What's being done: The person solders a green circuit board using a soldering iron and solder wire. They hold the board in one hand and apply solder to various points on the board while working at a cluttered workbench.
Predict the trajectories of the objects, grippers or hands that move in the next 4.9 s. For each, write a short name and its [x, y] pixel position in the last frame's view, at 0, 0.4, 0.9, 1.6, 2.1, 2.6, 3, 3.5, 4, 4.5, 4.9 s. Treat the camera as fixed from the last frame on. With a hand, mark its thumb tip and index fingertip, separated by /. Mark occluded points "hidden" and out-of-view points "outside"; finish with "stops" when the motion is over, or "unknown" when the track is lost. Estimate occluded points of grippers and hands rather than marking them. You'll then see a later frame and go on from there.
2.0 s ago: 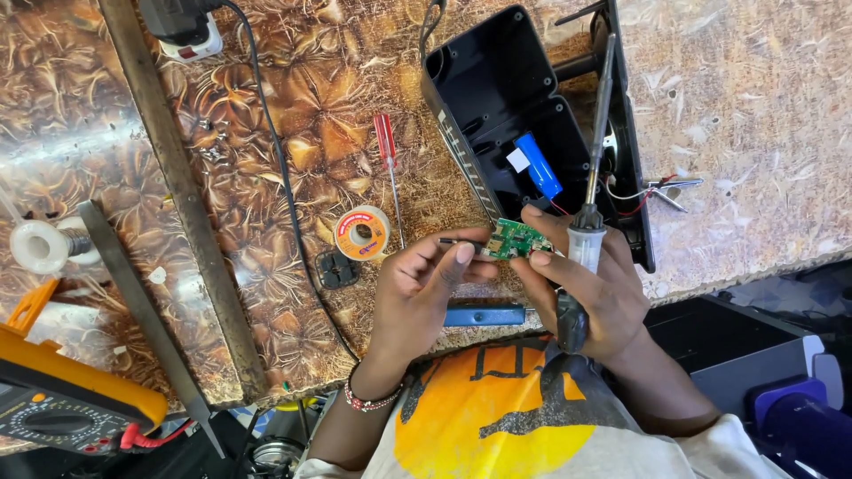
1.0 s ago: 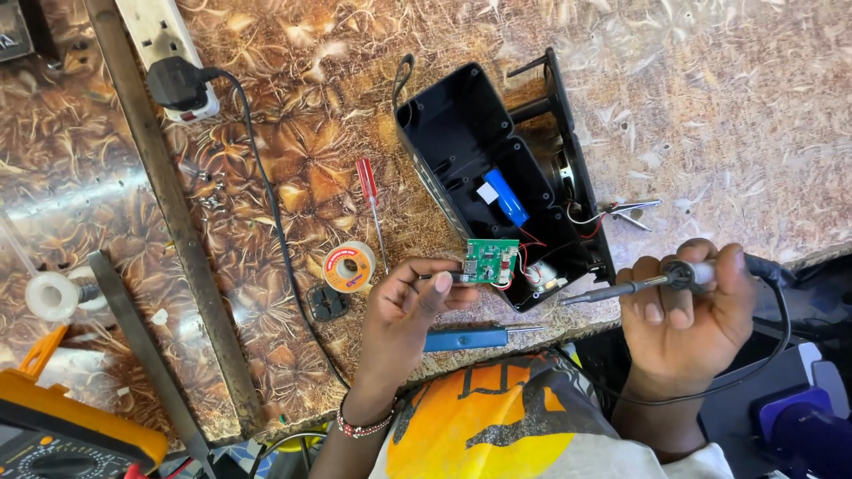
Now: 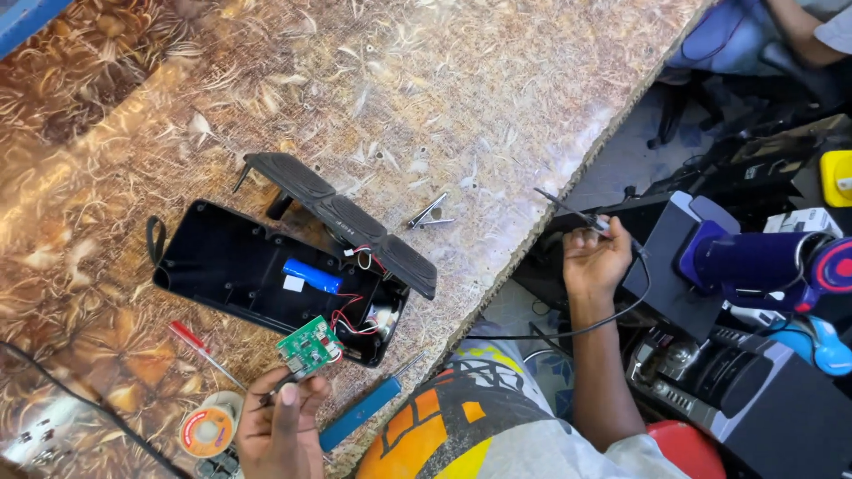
green circuit board: [310, 347] [326, 341] [324, 342] [322, 342] [319, 345] [323, 346] [315, 347] [308, 348] [316, 338] [323, 319] [323, 319]
soldering iron: [595, 222] [516, 290] [433, 356] [417, 382] [414, 399] [414, 407] [496, 357] [446, 282] [494, 342] [504, 362] [498, 325]
left hand: [289, 390]/[284, 374] [304, 386]/[301, 368] [297, 397]/[289, 379] [310, 399]/[288, 386] [309, 403]/[287, 387] [312, 401]/[292, 386] [300, 398]/[288, 384] [288, 394]/[281, 378] [295, 391]/[293, 366] [290, 380]/[288, 357] [290, 377]/[291, 384]
right hand: [612, 221]/[603, 229] [567, 280]/[535, 279] [488, 365]/[473, 330] [477, 414]/[449, 360] [466, 437]/[448, 383] [460, 439]/[447, 395] [556, 382]/[509, 337] [473, 249]/[445, 271] [541, 329]/[522, 320] [561, 390]/[558, 383] [565, 349]/[545, 327]

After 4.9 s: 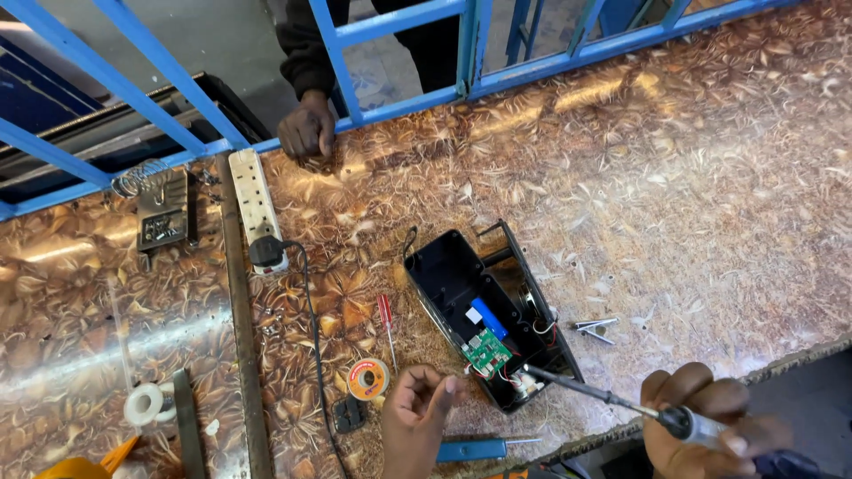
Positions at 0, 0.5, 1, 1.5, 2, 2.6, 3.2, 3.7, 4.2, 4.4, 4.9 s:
soldering iron: [675, 420] [646, 360] [649, 340] [643, 338] [635, 334] [617, 337] [612, 339] [664, 378] [712, 431] [716, 433] [807, 400]
left hand: [451, 377]/[443, 384] [448, 384]/[435, 404] [412, 414]/[416, 384] [368, 438]/[391, 357] [373, 426]/[413, 403] [426, 440]/[455, 428] [429, 439]/[456, 428] [429, 442]/[460, 431] [436, 446]/[465, 437] stops
right hand: [740, 469]/[723, 444] [704, 403]/[691, 402] [699, 429]/[670, 392] [676, 424]/[660, 389] [668, 416]/[658, 379] [651, 405]/[636, 371] [642, 412]/[630, 375] [730, 444]/[705, 430] [779, 461]/[761, 452] [782, 464]/[764, 455] outside/[840, 402]

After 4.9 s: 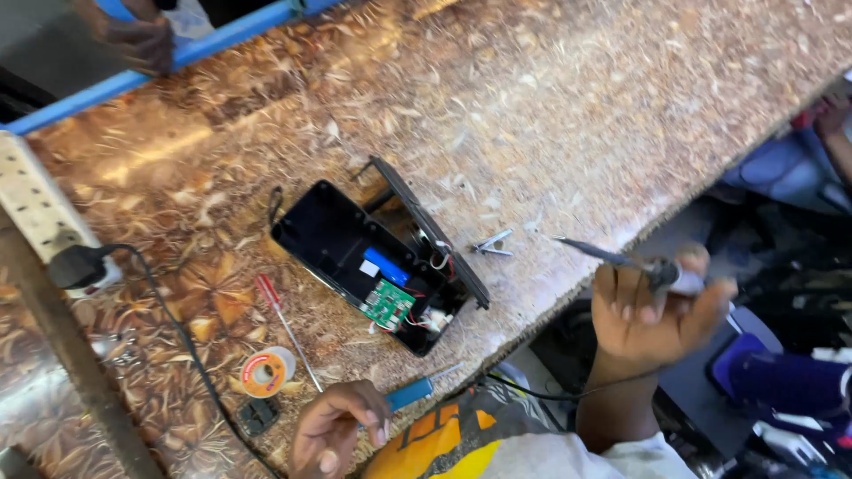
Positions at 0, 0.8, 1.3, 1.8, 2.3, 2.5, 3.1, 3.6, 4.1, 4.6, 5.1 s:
soldering iron: [662, 274] [657, 283] [601, 266] [568, 285] [566, 291] [560, 292] [525, 317] [513, 347] [472, 356] stops
left hand: [335, 439]/[372, 415] [381, 420]/[407, 405] [373, 350]/[351, 320] [352, 326]/[353, 283] [365, 337]/[358, 328] [366, 337]/[362, 324] [351, 342]/[355, 315] [348, 338]/[356, 320] stops
right hand: [729, 292]/[687, 269] [685, 278]/[662, 284] [633, 256]/[608, 258] [611, 266]/[580, 280] [611, 268]/[580, 285] [604, 270]/[575, 286] [564, 317]/[538, 306] [555, 362]/[542, 332] [504, 373]/[498, 349] [507, 379]/[492, 351] [502, 375]/[488, 356]

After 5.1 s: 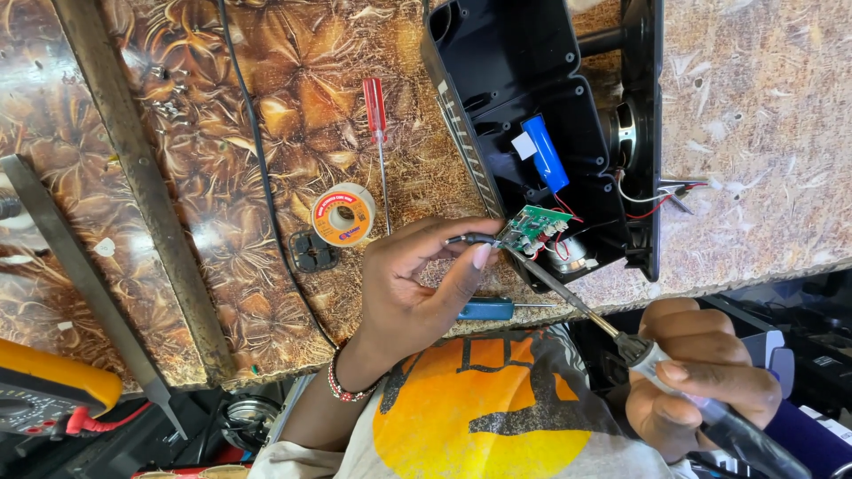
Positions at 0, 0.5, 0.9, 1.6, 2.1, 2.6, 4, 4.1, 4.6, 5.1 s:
green circuit board: [535, 230] [534, 232] [534, 229] [524, 224] [523, 217] [525, 216] [536, 251] [531, 243] [527, 230] [525, 229]
soldering iron: [632, 349] [626, 356] [624, 356] [763, 358] [799, 369] [826, 397] [608, 201] [604, 198] [589, 196] [579, 194]
left hand: [487, 250]/[496, 225] [487, 252]/[496, 227] [490, 251]/[498, 225] [473, 241]/[486, 221] [476, 238]/[485, 215] [476, 240]/[475, 204] [499, 267]/[500, 243] [494, 257]/[494, 233] [485, 246]/[480, 221] [482, 246]/[479, 224]
right hand: [680, 403]/[667, 366] [671, 415]/[655, 374] [666, 410]/[655, 368] outside/[796, 364] outside/[837, 375] outside [506, 265]/[557, 240] [505, 259]/[555, 239] [498, 248]/[548, 239] [504, 248]/[540, 231]

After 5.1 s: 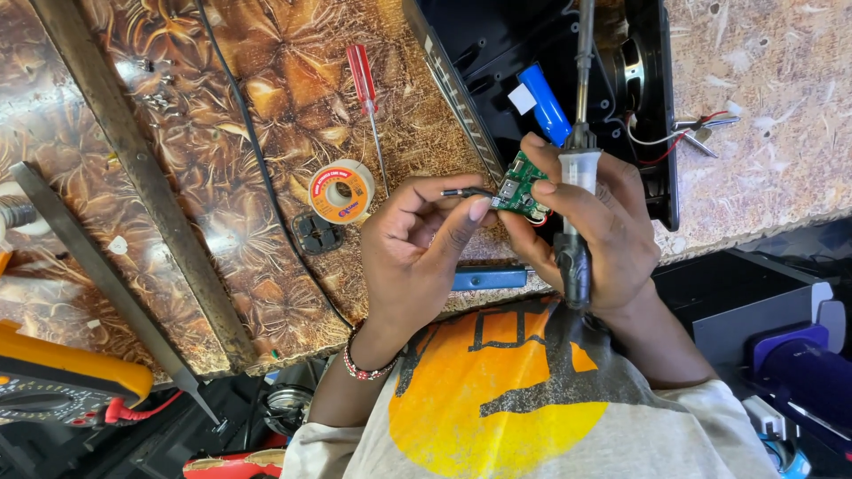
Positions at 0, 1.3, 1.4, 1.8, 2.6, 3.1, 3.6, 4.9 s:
soldering iron: [580, 140] [708, 242] [748, 274] [683, 283] [686, 244] [688, 238] [694, 240] [678, 293]
left hand: [482, 207]/[478, 185] [490, 217]/[472, 202] [492, 219]/[470, 205] [493, 225]/[469, 202] [495, 229]/[472, 205] [497, 230]/[476, 206] [495, 228]/[475, 205] [473, 206]/[472, 185]
right hand: [506, 208]/[540, 183] [689, 378]/[725, 281] [789, 417]/[799, 308] [768, 336]/[728, 287] [805, 269]/[739, 240] [816, 251]/[731, 228] [820, 263]/[740, 233] [754, 339]/[768, 312]

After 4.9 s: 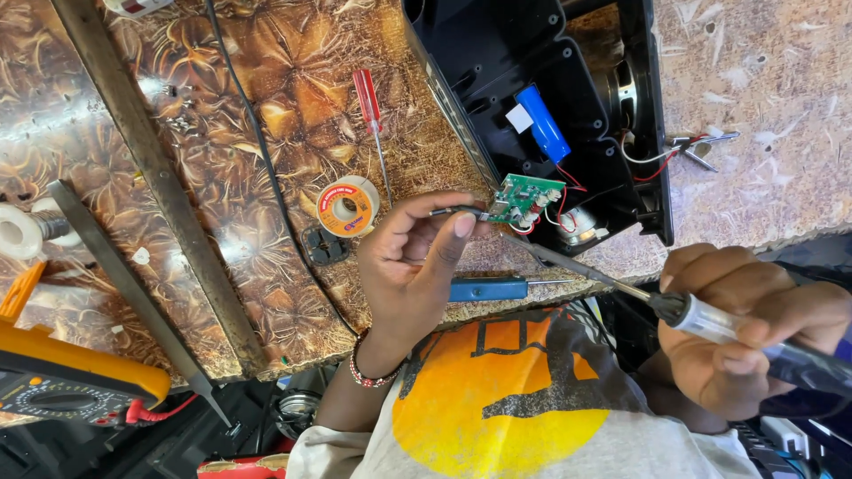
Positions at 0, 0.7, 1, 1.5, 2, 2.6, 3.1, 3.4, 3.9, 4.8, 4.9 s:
soldering iron: [668, 306] [648, 288] [648, 289] [642, 296] [690, 319] [717, 317] [693, 293] [663, 289] [663, 283] [669, 282] [676, 275]
right hand: [741, 352]/[756, 326] [712, 320]/[738, 307] [706, 320]/[737, 306] [690, 336]/[722, 322] [766, 360]/[769, 337] [810, 356]/[788, 331] [692, 348]/[642, 341] [651, 345]/[617, 308] [647, 347]/[652, 324] [653, 334]/[615, 296] [648, 330]/[627, 290]

